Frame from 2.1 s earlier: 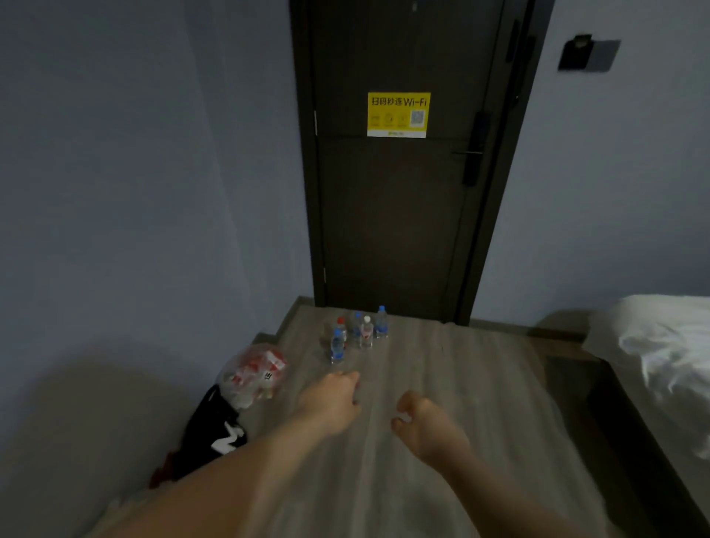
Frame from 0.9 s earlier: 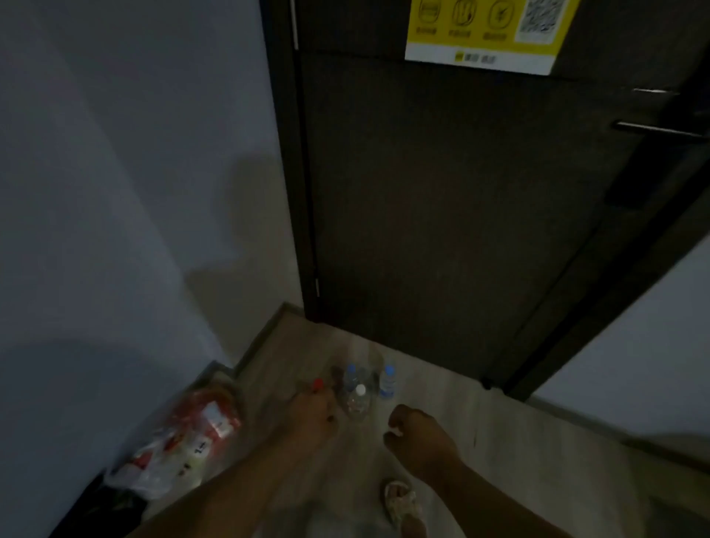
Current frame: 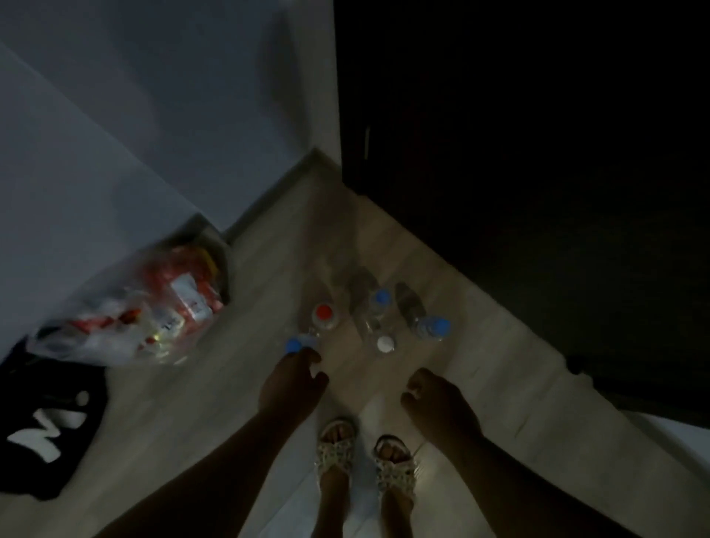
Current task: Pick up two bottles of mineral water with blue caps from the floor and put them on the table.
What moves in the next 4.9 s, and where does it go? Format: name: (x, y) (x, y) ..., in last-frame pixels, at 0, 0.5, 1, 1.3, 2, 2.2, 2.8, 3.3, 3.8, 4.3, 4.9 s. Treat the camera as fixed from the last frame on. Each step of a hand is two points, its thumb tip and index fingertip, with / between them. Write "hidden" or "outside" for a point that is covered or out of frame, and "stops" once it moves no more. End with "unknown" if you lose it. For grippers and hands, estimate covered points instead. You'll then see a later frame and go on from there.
blue-capped water bottle: (300, 344) (306, 339) (306, 352) (301, 387) outside outside hidden hidden hidden hidden hidden
blue-capped water bottle: (432, 327) (429, 326) (421, 345) (416, 376) (224, 517) outside hidden hidden hidden hidden hidden
left hand: (323, 371)/(318, 352) (312, 345)/(296, 321) (308, 362)/(296, 348) (301, 395)/(289, 379) outside unknown
right hand: (403, 389)/(408, 381) (423, 334)/(439, 308) (419, 343)/(436, 333) (413, 373)/(430, 354) outside unknown

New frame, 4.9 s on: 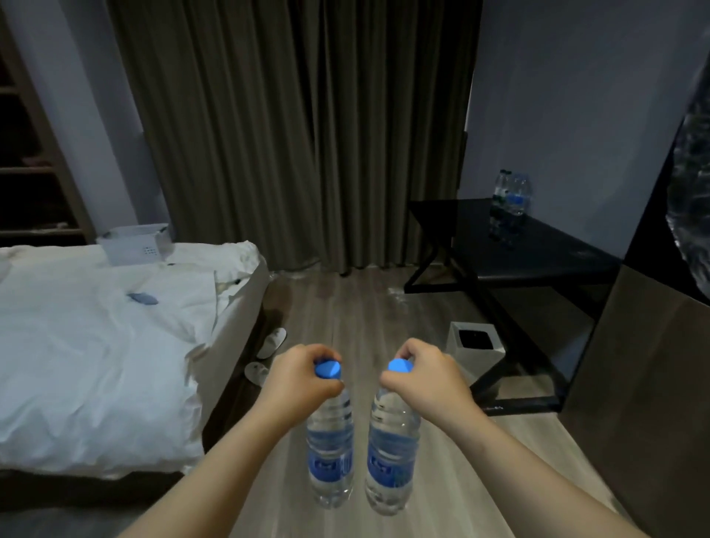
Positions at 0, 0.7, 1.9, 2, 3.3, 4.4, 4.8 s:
blue-capped water bottle: (330, 439) (370, 276) (418, 200) (422, 199) (457, 193) (468, 197) (490, 191)
blue-capped water bottle: (393, 443) (400, 280) (432, 201) (435, 201) (464, 198) (478, 203) (502, 196)
left hand: (342, 381)/(343, 358) (374, 248)/(377, 237) (421, 189)/(423, 182) (425, 187)/(427, 181) (463, 187)/(464, 179) (480, 187)/(477, 185) (503, 181)/(502, 178)
right hand: (380, 377)/(396, 373) (393, 250)/(401, 248) (431, 189)/(436, 186) (435, 188)/(440, 186) (466, 187)/(470, 184) (485, 191)/(485, 188) (511, 183)/(511, 181)

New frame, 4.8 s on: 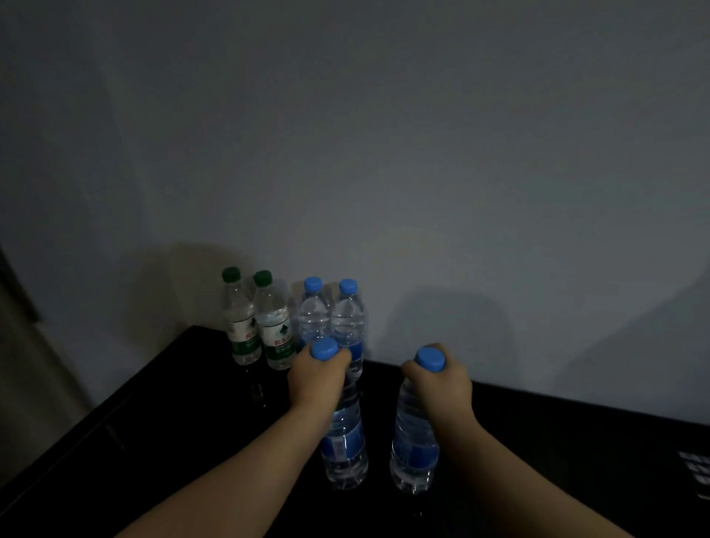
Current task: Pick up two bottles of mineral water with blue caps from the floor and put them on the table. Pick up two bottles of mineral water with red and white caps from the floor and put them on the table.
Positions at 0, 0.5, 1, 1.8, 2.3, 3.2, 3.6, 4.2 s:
blue-capped water bottle: (341, 425) (391, 354) stops
blue-capped water bottle: (417, 430) (430, 367) stops
left hand: (346, 353)/(342, 351) (399, 311)/(395, 310) (403, 312)/(401, 309) (411, 308)/(397, 300) (401, 300)/(390, 289) outside/(454, 520) outside unknown
right hand: (405, 365)/(412, 364) (423, 323)/(431, 320) (420, 319)/(428, 317) (415, 311)/(431, 307) (430, 314)/(445, 298) outside/(533, 514) outside unknown

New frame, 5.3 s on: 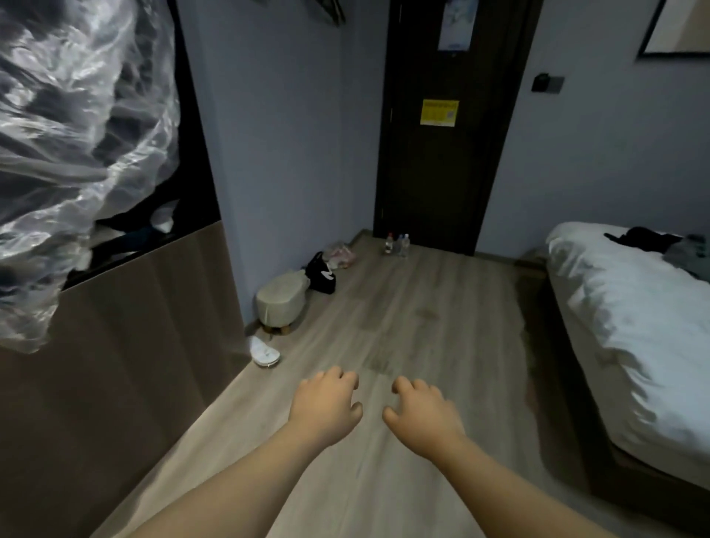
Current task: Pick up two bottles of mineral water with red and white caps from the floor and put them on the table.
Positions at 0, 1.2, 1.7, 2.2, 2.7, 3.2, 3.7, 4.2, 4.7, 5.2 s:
left hand: (361, 398)/(355, 381) (395, 215)/(391, 213) (394, 186)/(393, 186) (409, 174)/(407, 173) (399, 175)/(398, 176) (400, 184)/(398, 186) (398, 206)/(395, 207) (394, 231)/(389, 229) (392, 237)/(390, 237) (391, 235)/(391, 235)
right hand: (385, 401)/(392, 384) (410, 217)/(414, 216) (407, 191)/(410, 191) (417, 178)/(420, 179) (408, 180)/(411, 180) (410, 187)/(411, 188) (411, 206)/(411, 209) (407, 229)/(406, 230) stops

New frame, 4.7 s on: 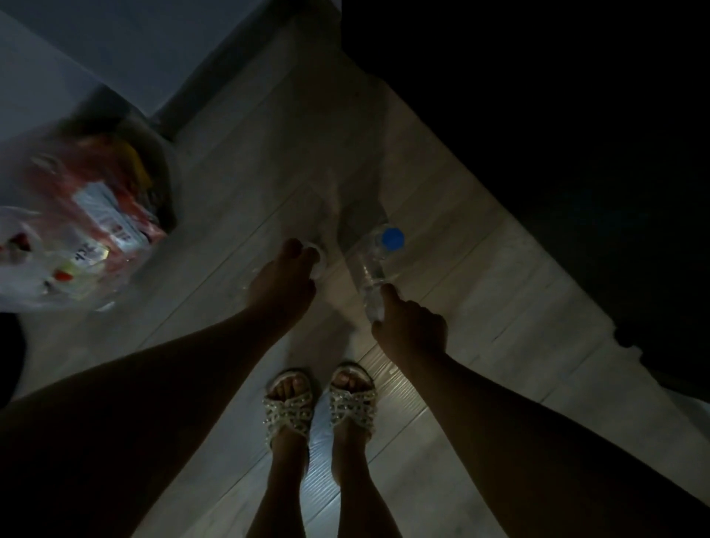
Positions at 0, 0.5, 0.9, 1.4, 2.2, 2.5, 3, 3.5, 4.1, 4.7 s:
red-capped water bottle: (312, 261) (293, 297) (190, 357) hidden hidden hidden hidden hidden hidden hidden
white-capped water bottle: (375, 304) (368, 319) (334, 353) hidden hidden hidden hidden hidden hidden hidden
left hand: (309, 279)/(313, 254) (273, 317)/(280, 302) (126, 414)/(140, 372) unknown
right hand: (377, 309)/(384, 276) (370, 326)/(369, 290) (303, 411)/(310, 339) unknown

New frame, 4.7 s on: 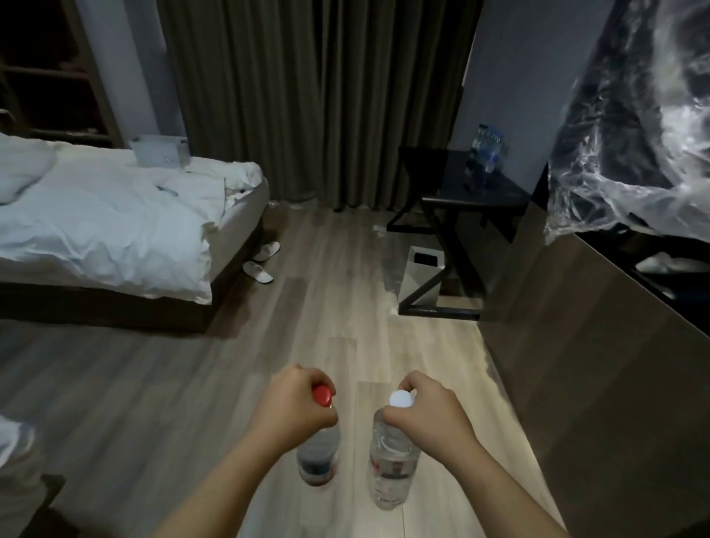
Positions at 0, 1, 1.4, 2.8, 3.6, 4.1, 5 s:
red-capped water bottle: (318, 443) (318, 208) (323, 189) (382, 140) (418, 133) (446, 138) (493, 146)
white-capped water bottle: (394, 455) (346, 209) (350, 189) (392, 142) (425, 138) (451, 140) (494, 147)
left hand: (333, 402)/(337, 382) (321, 200)/(322, 193) (327, 178)/(328, 173) (387, 133)/(389, 129) (425, 128)/(428, 124) (454, 135)/(457, 130) (502, 142)/(506, 138)
right hand: (385, 412)/(401, 403) (343, 197)/(350, 195) (348, 176)/(353, 176) (393, 134)/(396, 134) (431, 131)/(434, 131) (458, 134)/(461, 133) (504, 139)/(507, 140)

